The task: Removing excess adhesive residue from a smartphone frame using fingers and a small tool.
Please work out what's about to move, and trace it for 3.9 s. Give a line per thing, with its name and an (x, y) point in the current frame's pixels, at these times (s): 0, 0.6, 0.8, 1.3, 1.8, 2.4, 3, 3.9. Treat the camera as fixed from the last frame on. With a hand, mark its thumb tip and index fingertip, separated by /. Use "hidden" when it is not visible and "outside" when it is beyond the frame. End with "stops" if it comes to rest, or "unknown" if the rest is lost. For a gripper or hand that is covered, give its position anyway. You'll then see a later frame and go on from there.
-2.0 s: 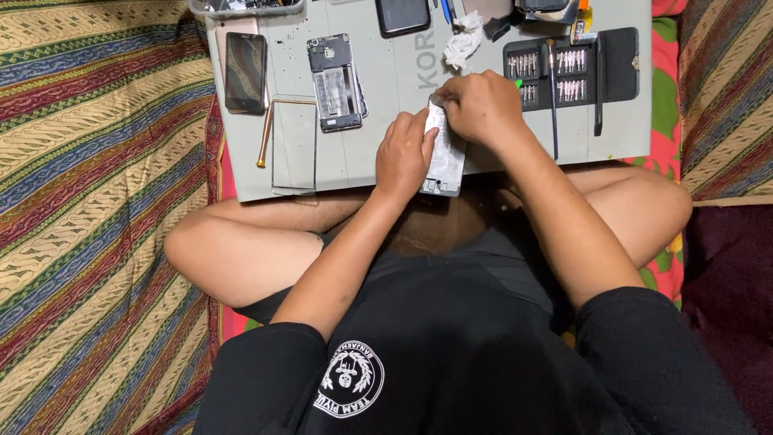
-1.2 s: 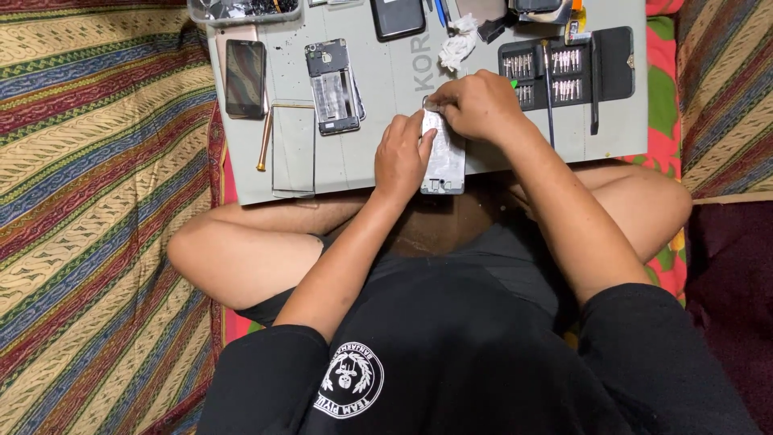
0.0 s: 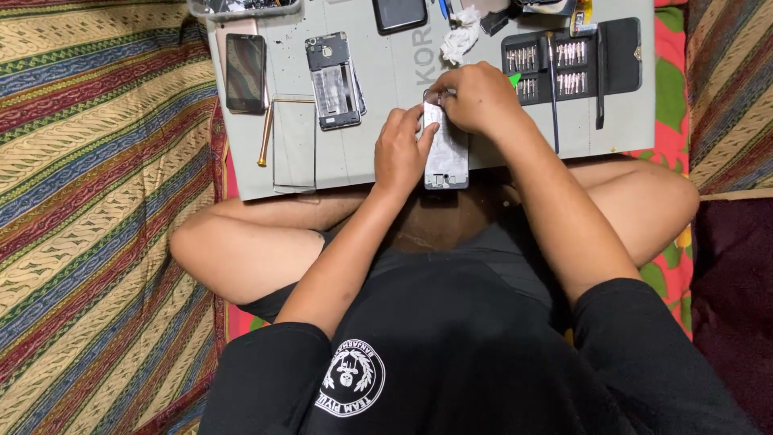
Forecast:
small metal scraper blade: (434, 98) (430, 99) (431, 98) (436, 103) (449, 102) (454, 98) (468, 88) (456, 94)
left hand: (433, 127)/(421, 109) (428, 129)/(418, 109) (429, 130)/(418, 109) (433, 130)/(423, 110) (427, 120)/(425, 105) (435, 99)/(431, 87) (426, 102)/(419, 98) (418, 94)/(416, 103)
right hand: (445, 101)/(438, 94) (447, 98)/(440, 92) (450, 98)/(440, 95) (451, 103)/(442, 100) (456, 113)/(448, 93) (454, 107)/(450, 84) (470, 99)/(467, 75) (463, 107)/(458, 84)

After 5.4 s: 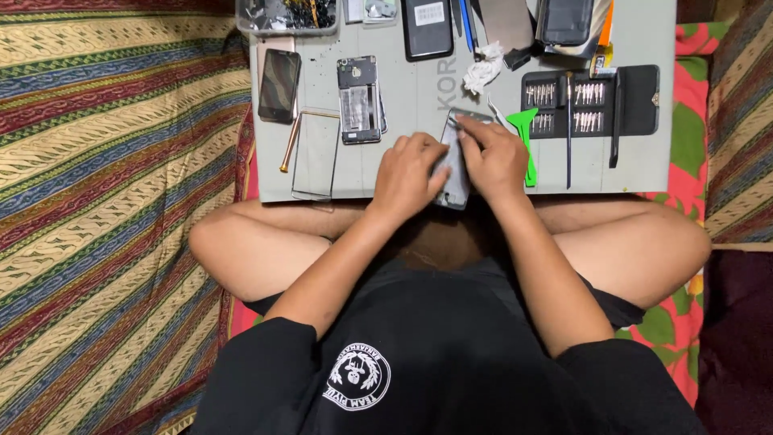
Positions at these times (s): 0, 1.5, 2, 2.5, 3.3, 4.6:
left hand: (443, 171)/(442, 150) (447, 193)/(442, 165) stops
right hand: (462, 137)/(458, 124) (455, 140)/(450, 132) (454, 133)/(448, 127) (451, 136)/(447, 129) (447, 130)/(448, 122) (464, 121)/(459, 111)

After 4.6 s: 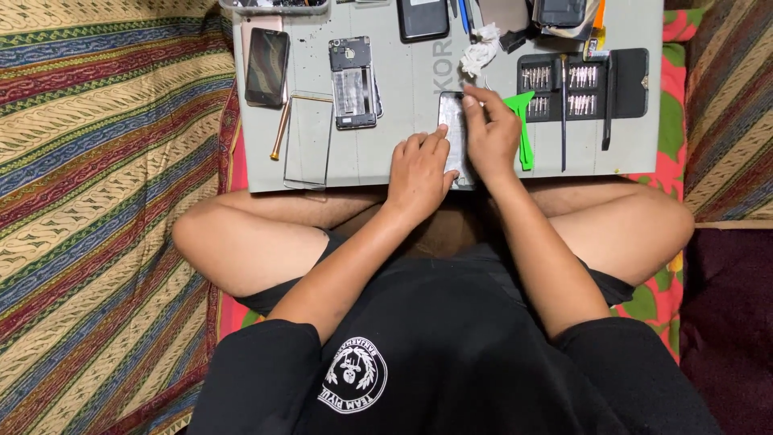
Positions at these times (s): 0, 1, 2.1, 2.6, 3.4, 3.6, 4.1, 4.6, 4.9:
silver smartphone frame: (455, 141) (465, 145) (467, 148) (469, 153) stops
small metal scraper blade: (469, 94) (482, 111) stops
left hand: (452, 173)/(445, 147) (476, 107)/(476, 102) (445, 106)/(443, 106) (458, 105)/(451, 107) (449, 108)/(449, 104) (449, 111)/(448, 110) (460, 110)/(449, 114) (442, 107)/(445, 114) (443, 87)/(437, 104)
right hand: (470, 102)/(464, 91) (493, 114)/(479, 121) (493, 111)/(481, 119) (491, 114)/(479, 120) (490, 115)/(476, 122) stops

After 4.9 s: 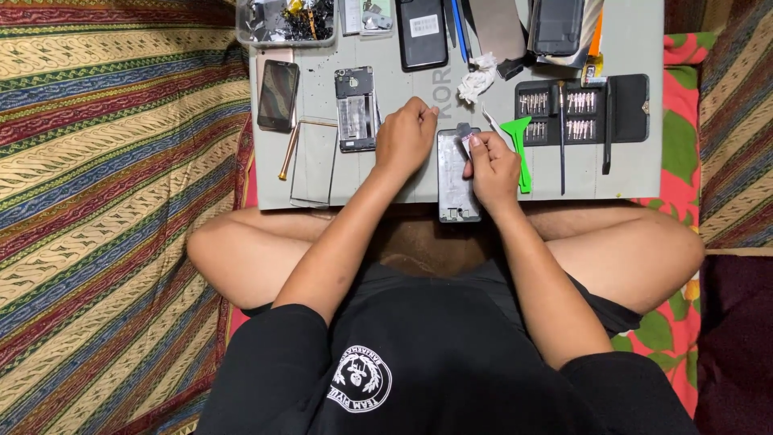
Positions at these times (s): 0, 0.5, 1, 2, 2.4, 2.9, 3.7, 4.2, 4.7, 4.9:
left hand: (430, 113)/(426, 128) (433, 136)/(434, 125) (446, 177)/(441, 149) (449, 193)/(445, 162) stops
right hand: (478, 139)/(466, 149) (475, 141)/(467, 146) (470, 139)/(468, 124) (461, 150)/(457, 143) (453, 150)/(452, 142) (450, 146)/(448, 139) stops

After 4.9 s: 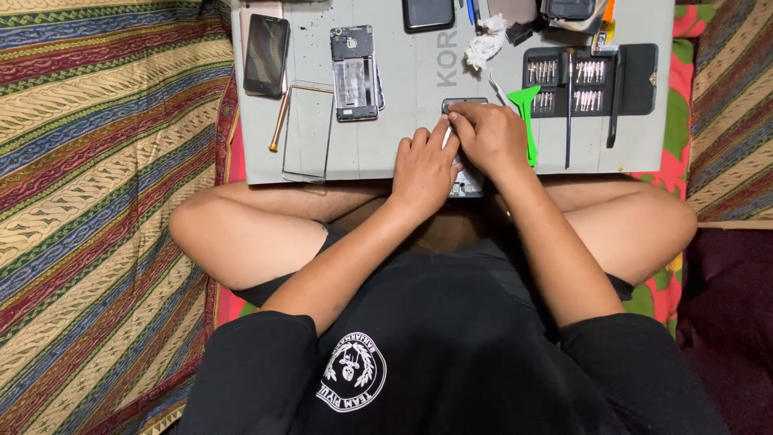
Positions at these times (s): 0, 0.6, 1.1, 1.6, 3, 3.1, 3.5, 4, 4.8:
small metal scraper blade: hidden hidden hidden hidden hidden hidden (493, 90) (511, 90) (516, 86)
left hand: (455, 166)/(453, 135) (456, 165)/(452, 136) (457, 165)/(452, 136) (457, 165)/(452, 135) (457, 164)/(453, 132) (457, 165)/(453, 132) (456, 165)/(451, 128) (455, 142)/(449, 106) (454, 90)/(447, 95)
right hand: (456, 116)/(451, 111) (455, 114)/(449, 109) (455, 116)/(449, 109) (454, 114)/(449, 107) (457, 108)/(452, 103) (456, 109)/(453, 104) (496, 98)/(489, 83) (521, 98)/(504, 91) (525, 98)/(510, 90)

